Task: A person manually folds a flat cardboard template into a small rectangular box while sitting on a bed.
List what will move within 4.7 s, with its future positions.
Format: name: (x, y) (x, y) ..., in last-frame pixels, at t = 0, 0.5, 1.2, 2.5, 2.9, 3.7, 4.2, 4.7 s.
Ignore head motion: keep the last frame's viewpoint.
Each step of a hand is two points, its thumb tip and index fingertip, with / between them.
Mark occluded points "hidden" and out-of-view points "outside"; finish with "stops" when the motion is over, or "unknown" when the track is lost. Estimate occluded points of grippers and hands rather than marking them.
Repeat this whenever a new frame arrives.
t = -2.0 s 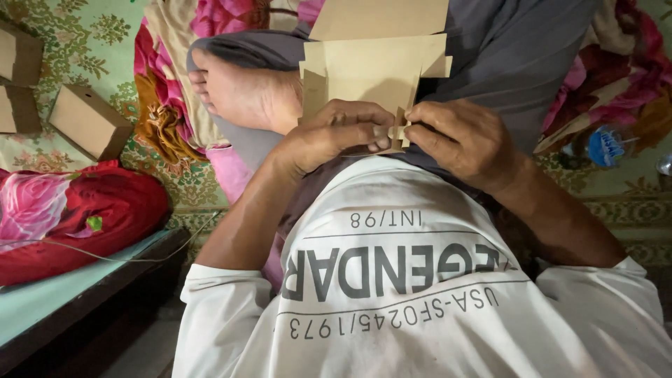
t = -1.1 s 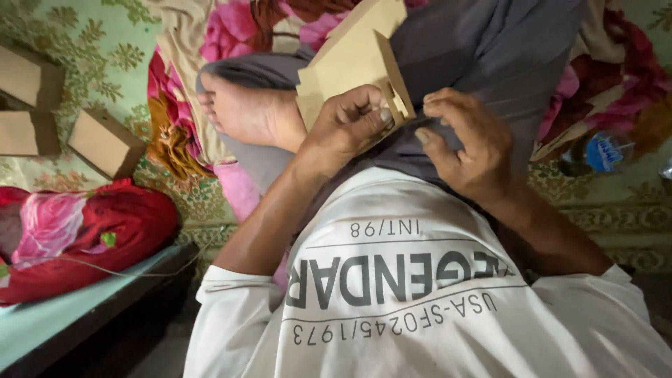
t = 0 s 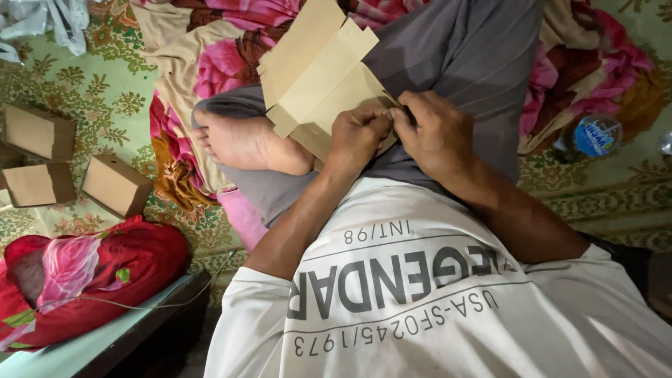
brown cardboard box template: (323, 82) (326, 82) (327, 79) (339, 86) (342, 89) (345, 98) (323, 100) (322, 95)
left hand: (389, 116)/(393, 120) (380, 120)/(383, 117) (328, 144)/(327, 140) (326, 111)/(328, 100) (336, 103)/(337, 92) (310, 99)/(315, 81) (355, 142)/(359, 138) (328, 126)/(335, 125)
right hand: (396, 109)/(400, 99) (399, 106)/(411, 112) (400, 92)/(421, 108) (388, 111)/(389, 87) (391, 103)/(387, 70) (387, 121)/(394, 116) (387, 132)/(374, 130) (419, 94)/(421, 95)

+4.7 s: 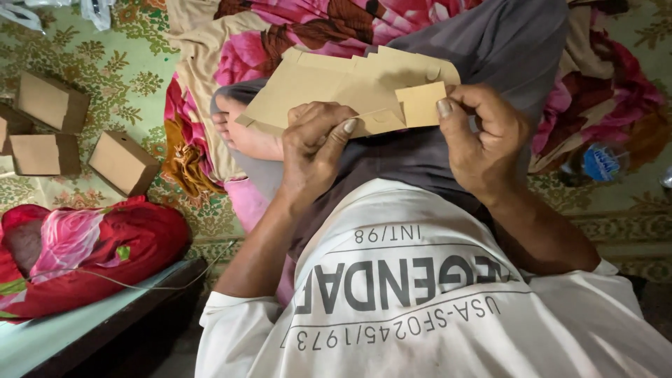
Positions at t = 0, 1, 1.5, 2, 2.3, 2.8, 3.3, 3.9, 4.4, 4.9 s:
brown cardboard box template: (352, 90) (322, 99) (343, 66) (371, 77) (362, 72) (356, 74) (359, 79) (366, 81) (362, 81) (358, 86)
left hand: (354, 121)/(361, 121) (375, 133)/(377, 129) (384, 109)/(386, 100) (369, 86)/(383, 118) (337, 70)/(342, 89) (334, 75)/(344, 92) (336, 77)/(356, 109) (369, 116)/(370, 91) (370, 107)/(368, 108) (383, 110)/(380, 120)
right hand: (446, 99)/(448, 101) (426, 103)/(423, 90) (397, 101)/(398, 74) (401, 102)/(407, 59) (379, 118)/(409, 68) (378, 118)/(401, 79) (405, 109)/(403, 83) (415, 88)/(417, 75) (409, 94)/(410, 90) (406, 93)/(408, 84)

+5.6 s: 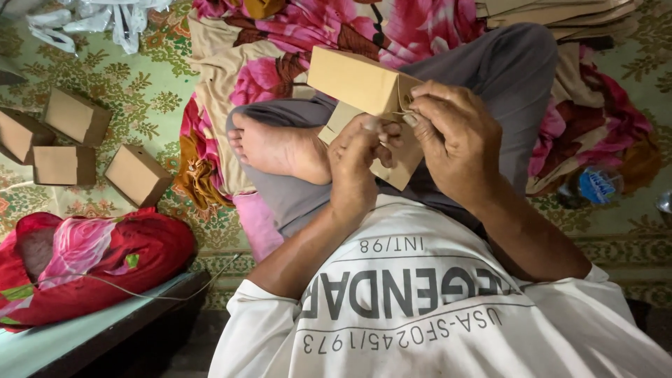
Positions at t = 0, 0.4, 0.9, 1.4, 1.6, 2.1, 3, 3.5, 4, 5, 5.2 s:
brown cardboard box template: (370, 103) (366, 104) (365, 103) (364, 101) (362, 104) (359, 104) (367, 104) (371, 103) (387, 92) (382, 102) (389, 100)
left hand: (374, 120)/(387, 126) (364, 108)/(375, 125) (373, 111)/(383, 108) (381, 113)/(389, 106) (382, 115)/(391, 111) (385, 115)/(392, 133) (395, 127)/(403, 111) (405, 123)/(411, 120) (413, 121)/(410, 125) (426, 132)/(430, 120) (437, 129)/(440, 114)
right hand: (410, 112)/(412, 109) (402, 119)/(403, 116) (406, 116)/(404, 113) (410, 121)/(411, 117) (407, 119)/(412, 116) (409, 120)/(414, 120) (424, 117)/(423, 113) (422, 125)/(430, 109) (420, 132)/(451, 74) (430, 139)/(457, 82) (440, 137)/(466, 82)

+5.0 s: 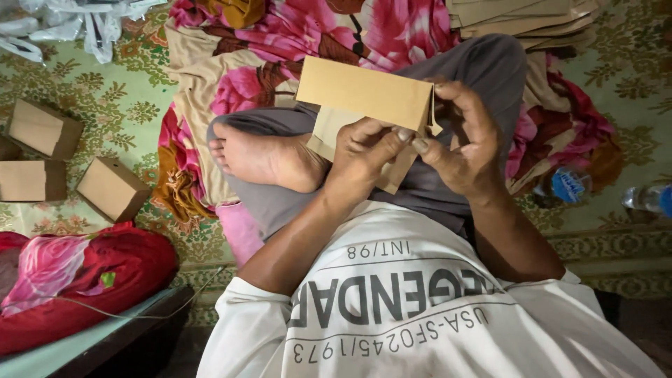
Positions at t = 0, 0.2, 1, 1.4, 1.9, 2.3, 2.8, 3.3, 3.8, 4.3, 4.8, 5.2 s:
brown cardboard box template: (365, 108) (371, 105) (378, 115) (378, 109) (378, 104) (391, 93) (389, 94) (393, 90) (378, 93) (372, 93) (369, 90) (376, 100)
left hand: (409, 137)/(412, 124) (419, 134)/(421, 119) (433, 130)/(428, 139) (436, 124)/(424, 144) (437, 141)/(427, 135) (413, 133)/(417, 135) (423, 138)/(421, 143) (403, 131)/(411, 125) (366, 101)/(371, 96) (348, 89)/(353, 90) (380, 105)/(382, 97) (432, 135)/(432, 131)
right hand: (413, 143)/(436, 88) (422, 141)/(445, 88) (436, 145)/(454, 91) (444, 127)/(452, 85) (439, 121)/(438, 93) (429, 126)/(437, 105) (433, 131)/(435, 122) (464, 117)/(461, 96) (422, 157)/(433, 103) (398, 161)/(426, 103) (391, 164)/(420, 102) (418, 135)/(430, 116)

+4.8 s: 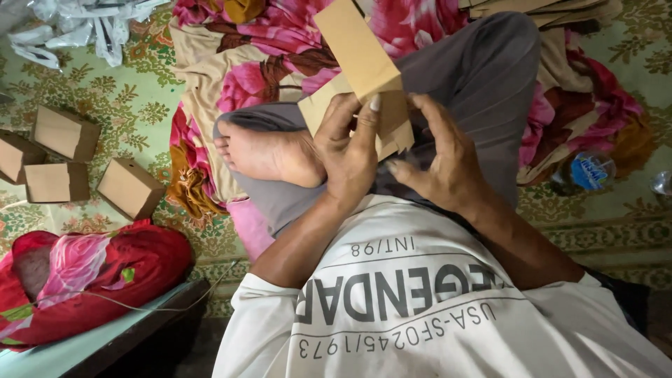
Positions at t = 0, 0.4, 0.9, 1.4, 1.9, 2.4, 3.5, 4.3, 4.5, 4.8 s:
brown cardboard box template: (362, 84) (372, 93) (396, 77) (411, 71) (412, 68) (394, 71) (388, 69) (378, 74) stops
left hand: (375, 99)/(376, 91) (431, 128)/(430, 124) (377, 131)/(373, 115) (340, 134)/(341, 126) (405, 166)/(386, 145) (395, 148)/(396, 143) (382, 137)/(389, 133) (379, 141)/(383, 137) (375, 140)/(381, 137) (375, 135)/(381, 131)
right hand: (390, 159)/(418, 94) (418, 128)/(430, 108) (456, 108)/(454, 105) (498, 97)/(482, 88) (485, 103)/(471, 85) (462, 111)/(454, 98) (452, 117)/(439, 108) (431, 112)/(425, 106) stops

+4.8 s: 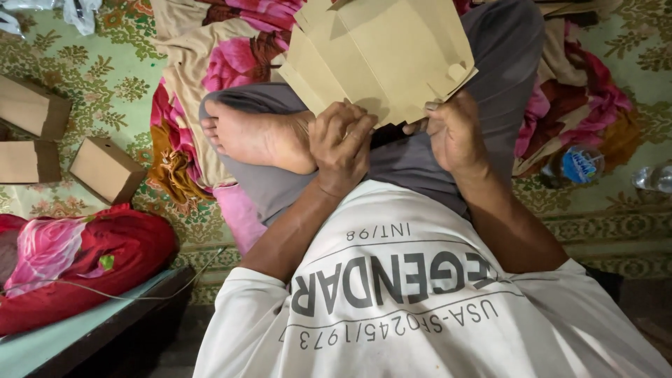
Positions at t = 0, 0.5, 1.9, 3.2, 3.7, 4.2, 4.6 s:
brown cardboard box template: (378, 55) (377, 48) (380, 67) (366, 89) (359, 87) (381, 70) (375, 84)
left hand: (369, 122)/(376, 117) (368, 111)/(376, 107) (361, 129)/(351, 110) (367, 135)/(365, 135) (374, 136)/(371, 141) (348, 141)/(334, 122) (345, 138)/(347, 112)
right hand: (428, 105)/(419, 90) (432, 90)/(424, 90) (404, 110)/(406, 111) (397, 132)/(394, 132) (390, 131)/(381, 128) (403, 114)/(394, 110) (396, 133)/(387, 127)

